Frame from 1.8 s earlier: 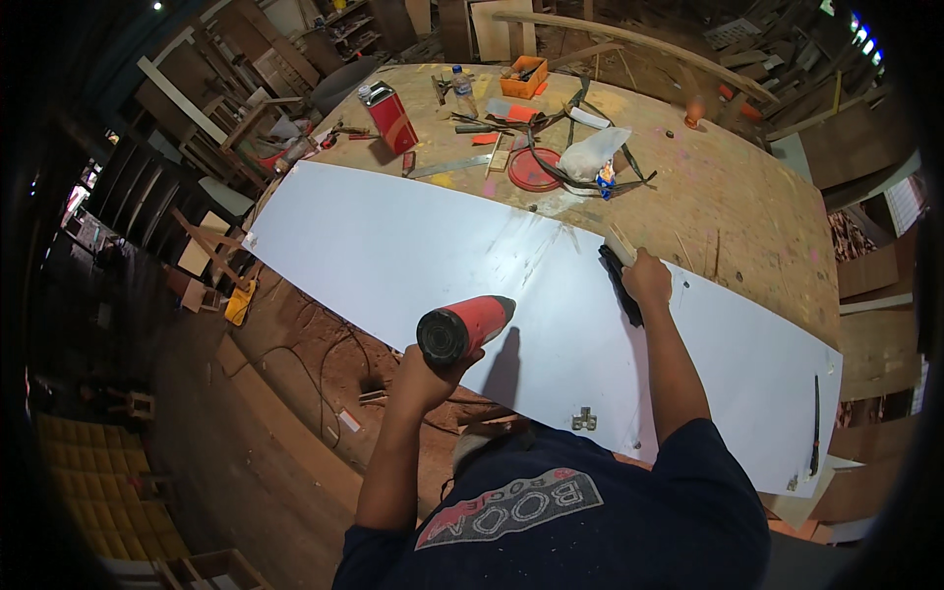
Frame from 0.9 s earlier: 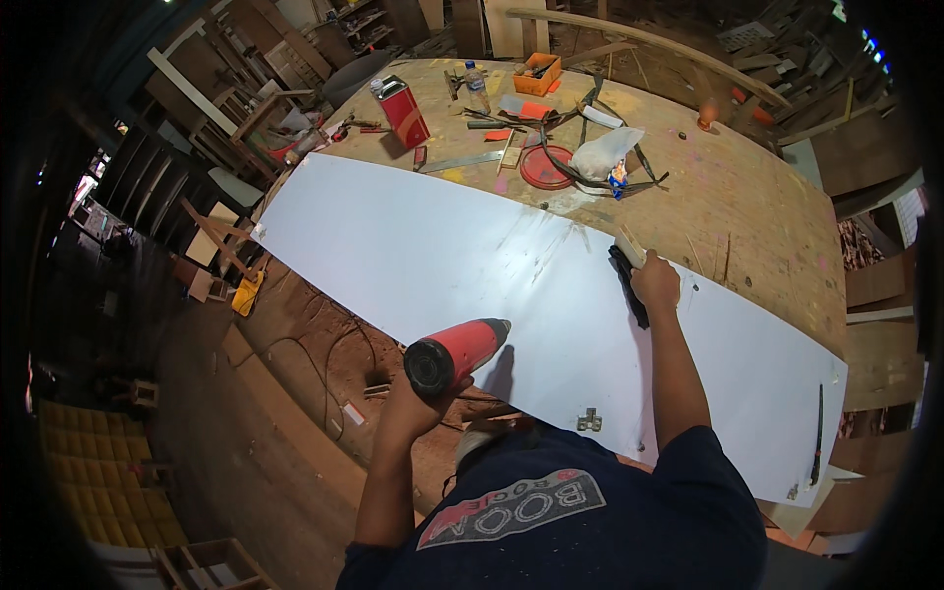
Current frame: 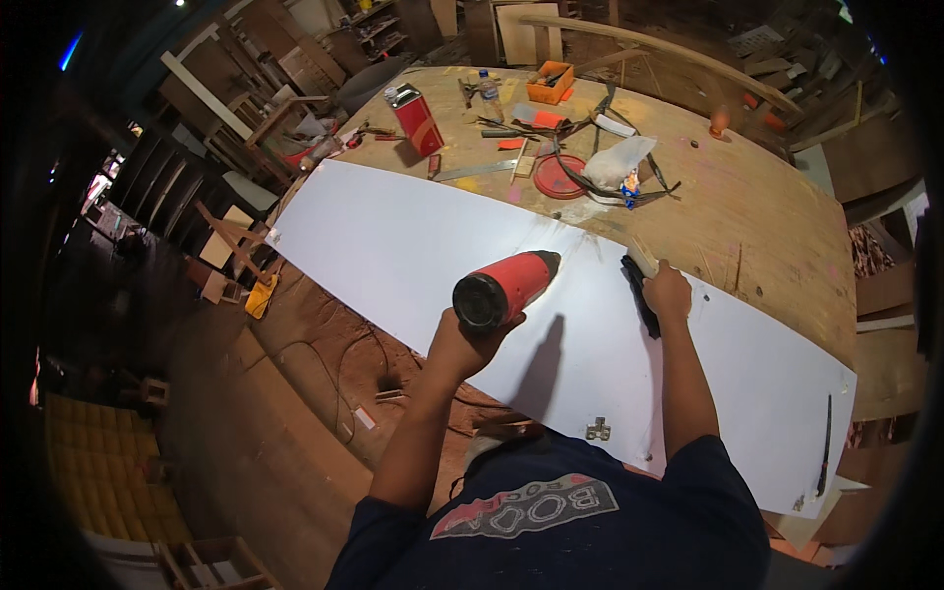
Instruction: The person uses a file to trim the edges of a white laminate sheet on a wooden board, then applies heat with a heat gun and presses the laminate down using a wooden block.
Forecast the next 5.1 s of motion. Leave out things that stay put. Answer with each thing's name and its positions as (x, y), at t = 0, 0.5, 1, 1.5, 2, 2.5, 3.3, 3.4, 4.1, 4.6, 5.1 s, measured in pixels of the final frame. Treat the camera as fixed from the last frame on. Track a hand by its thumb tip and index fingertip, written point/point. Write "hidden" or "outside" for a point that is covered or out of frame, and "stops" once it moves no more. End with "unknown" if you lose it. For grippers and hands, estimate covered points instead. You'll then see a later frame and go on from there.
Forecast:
red and black heat gun: (504, 288) (480, 327) (452, 376) (458, 364) (514, 272) (534, 252) (498, 309) (493, 321) (488, 336) (538, 251) (534, 254)
left hand: (518, 321)/(504, 296) (490, 354)/(471, 332) (470, 407)/(453, 378) (472, 388)/(459, 362) (525, 301)/(514, 281) (547, 277)/(533, 268) (512, 336)/(498, 323) (506, 350)/(492, 333) (498, 361)/(488, 341) (551, 278)/(540, 266) (547, 279)/(534, 267)

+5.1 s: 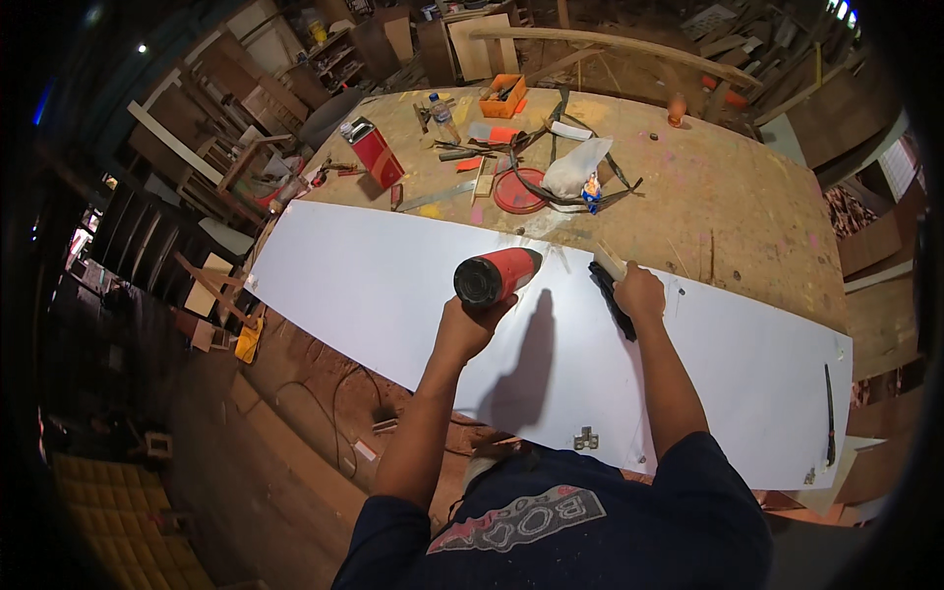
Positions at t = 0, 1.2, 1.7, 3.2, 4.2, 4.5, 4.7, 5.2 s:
red and black heat gun: (496, 276) (442, 386) (485, 298) (453, 378) (507, 269) (486, 301) (465, 340) (459, 358)
left hand: (511, 299)/(498, 288) (456, 411)/(441, 383) (499, 325)/(485, 308) (465, 404)/(453, 382) (523, 293)/(510, 278) (499, 328)/(485, 312) (480, 366)/(465, 355) (470, 385)/(457, 367)

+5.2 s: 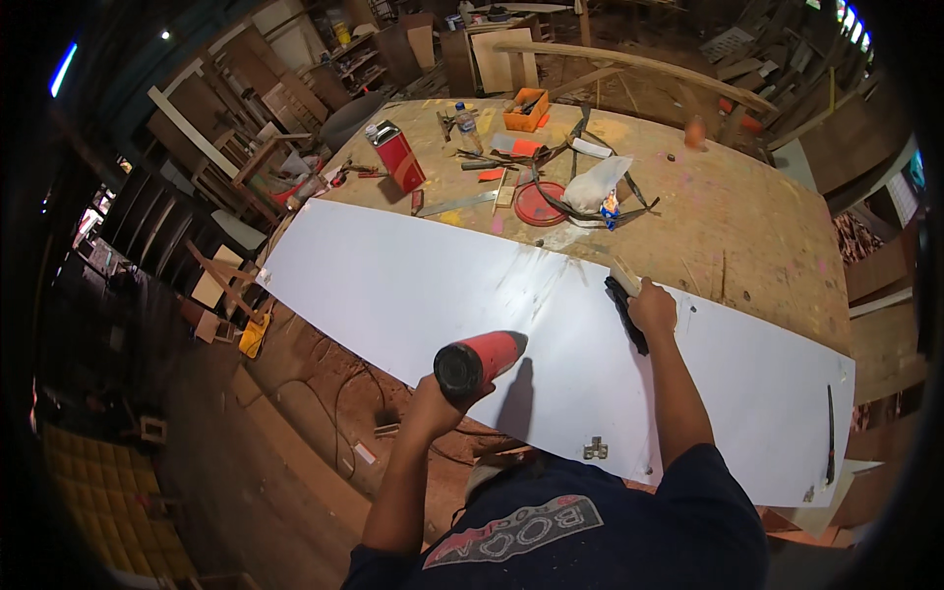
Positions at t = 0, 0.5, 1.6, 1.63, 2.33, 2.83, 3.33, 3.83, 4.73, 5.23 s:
red and black heat gun: (478, 363) (525, 277) (464, 387) (462, 391) (358, 327) (392, 302) (407, 304) (403, 305) (401, 292) (401, 292)
white wooden block with black padded edge: (628, 301) (627, 302) (631, 300) (632, 300) (589, 341) (527, 367) (527, 371) (541, 328) (560, 334) (568, 337)
left hand: (487, 390)/(475, 372) (539, 304)/(523, 292) (477, 418)/(463, 393) (476, 421)/(462, 396) (348, 340)/(380, 335) (376, 310)/(407, 310) (403, 315)/(427, 325) (396, 331)/(404, 356) (547, 352)/(550, 318) (551, 356)/(543, 335)
right hand: (632, 302)/(646, 290) (631, 303)/(645, 291) (633, 300)/(648, 287) (634, 300)/(648, 286) (602, 355)/(604, 335) (524, 375)/(527, 347) (528, 387)/(538, 358) (535, 339)/(544, 311) (553, 348)/(549, 331) (555, 356)/(551, 349)

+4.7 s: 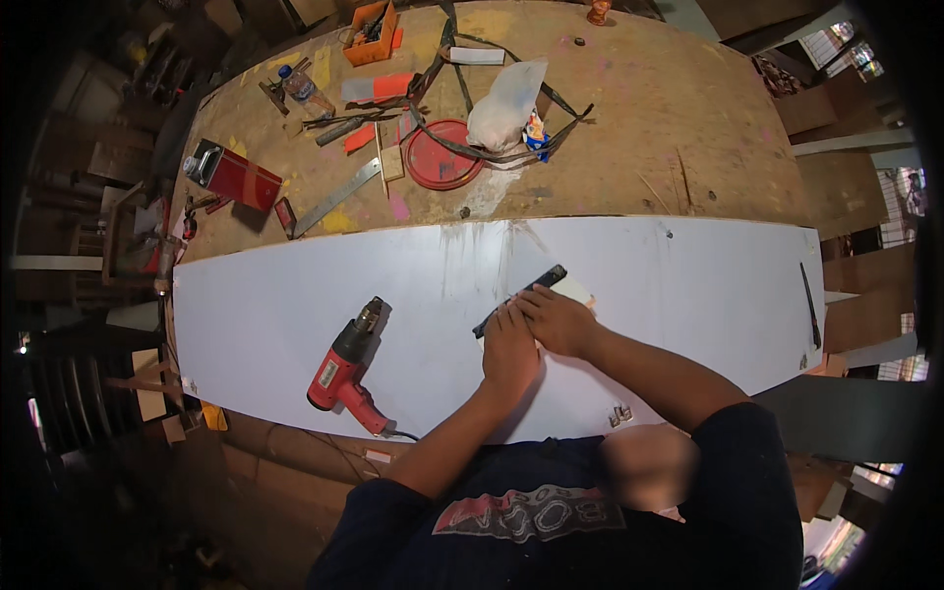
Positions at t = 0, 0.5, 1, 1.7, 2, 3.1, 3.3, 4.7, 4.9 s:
white wooden block with black padded edge: (534, 313) (544, 312) (542, 287) (539, 317) (540, 315) (526, 322) (517, 299) (532, 253) (533, 261)
left hand: (528, 338)/(517, 303) (538, 345)/(517, 324) (541, 317)/(520, 305) (543, 354)/(513, 340) (535, 351)/(513, 332) (515, 353)/(511, 310) (504, 323)/(504, 284) (519, 262)/(519, 236) (522, 278)/(518, 256)
right hand: (533, 330)/(519, 311) (537, 335)/(527, 326) (533, 316)/(523, 306) (527, 345)/(526, 339) (525, 348)/(516, 335) (515, 347)/(508, 314) (508, 320)/(503, 291) (518, 261)/(521, 243) (521, 276)/(523, 267)

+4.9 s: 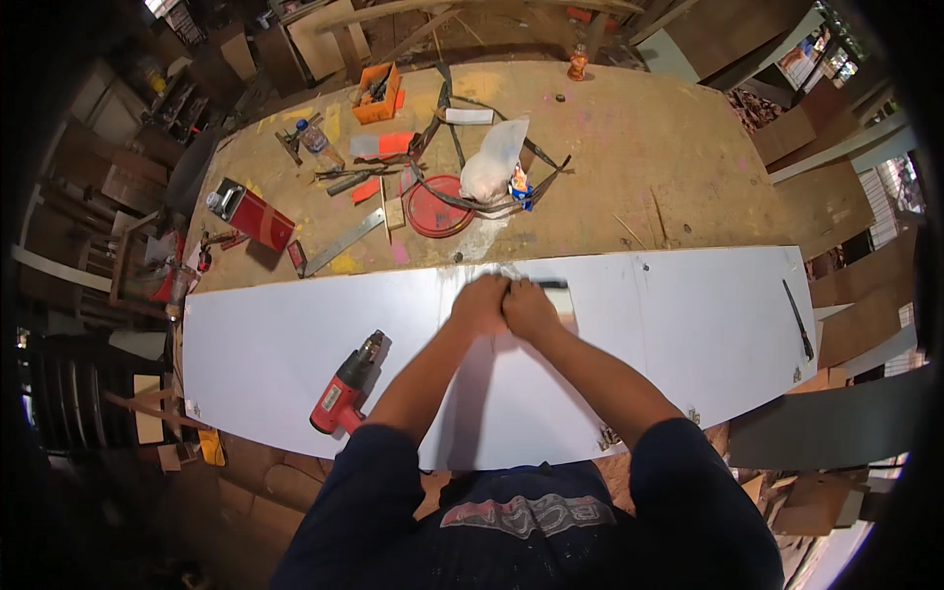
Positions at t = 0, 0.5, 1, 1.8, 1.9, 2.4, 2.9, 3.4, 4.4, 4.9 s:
white wooden block with black padded edge: (521, 304) (529, 380) (523, 304) (510, 375) (504, 358) (499, 300) (503, 397) (485, 295) (503, 298) (604, 365)
left hand: (510, 318)/(507, 300) (523, 403)/(520, 359) (508, 312)/(512, 284) (501, 399)/(498, 359) (495, 380)/(491, 339) (480, 316)/(469, 299) (493, 417)/(481, 387) (471, 312)/(456, 289) (494, 310)/(490, 278) (514, 414)/(495, 373)
right hand: (511, 318)/(513, 310) (518, 394)/(521, 364) (511, 311)/(513, 288) (505, 395)/(498, 364) (497, 374)/(492, 345) (472, 317)/(475, 306) (483, 414)/(481, 393) (449, 313)/(451, 299) (485, 307)/(488, 286) (600, 377)/(590, 344)

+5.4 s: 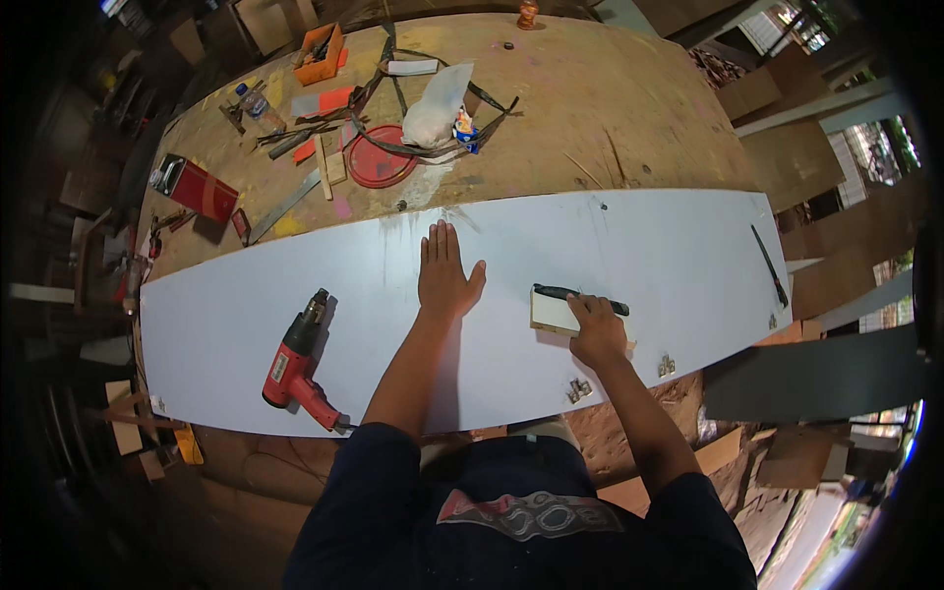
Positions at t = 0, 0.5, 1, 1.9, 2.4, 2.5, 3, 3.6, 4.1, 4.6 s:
white wooden block with black padded edge: (580, 316) (563, 277) (471, 248) (493, 240) (453, 224) (439, 222) (523, 275) (450, 236) (488, 280) (469, 276)
left hand: (481, 264)/(449, 226) (509, 307)/(476, 275) (493, 273)/(450, 261) (514, 267)/(477, 255) (465, 258)/(438, 246) (450, 255)/(427, 245) (532, 303)/(497, 282) (447, 268)/(422, 240) (486, 314)/(464, 295) (465, 305)/(441, 272)
right hand: (581, 331)/(571, 298) (573, 286)/(540, 271) (484, 263)/(457, 259) (506, 262)/(482, 255) (460, 249)/(443, 244) (447, 246)/(432, 241) (526, 290)/(503, 282) (446, 259)/(430, 249) (485, 298)/(466, 289) (469, 299)/(445, 278)

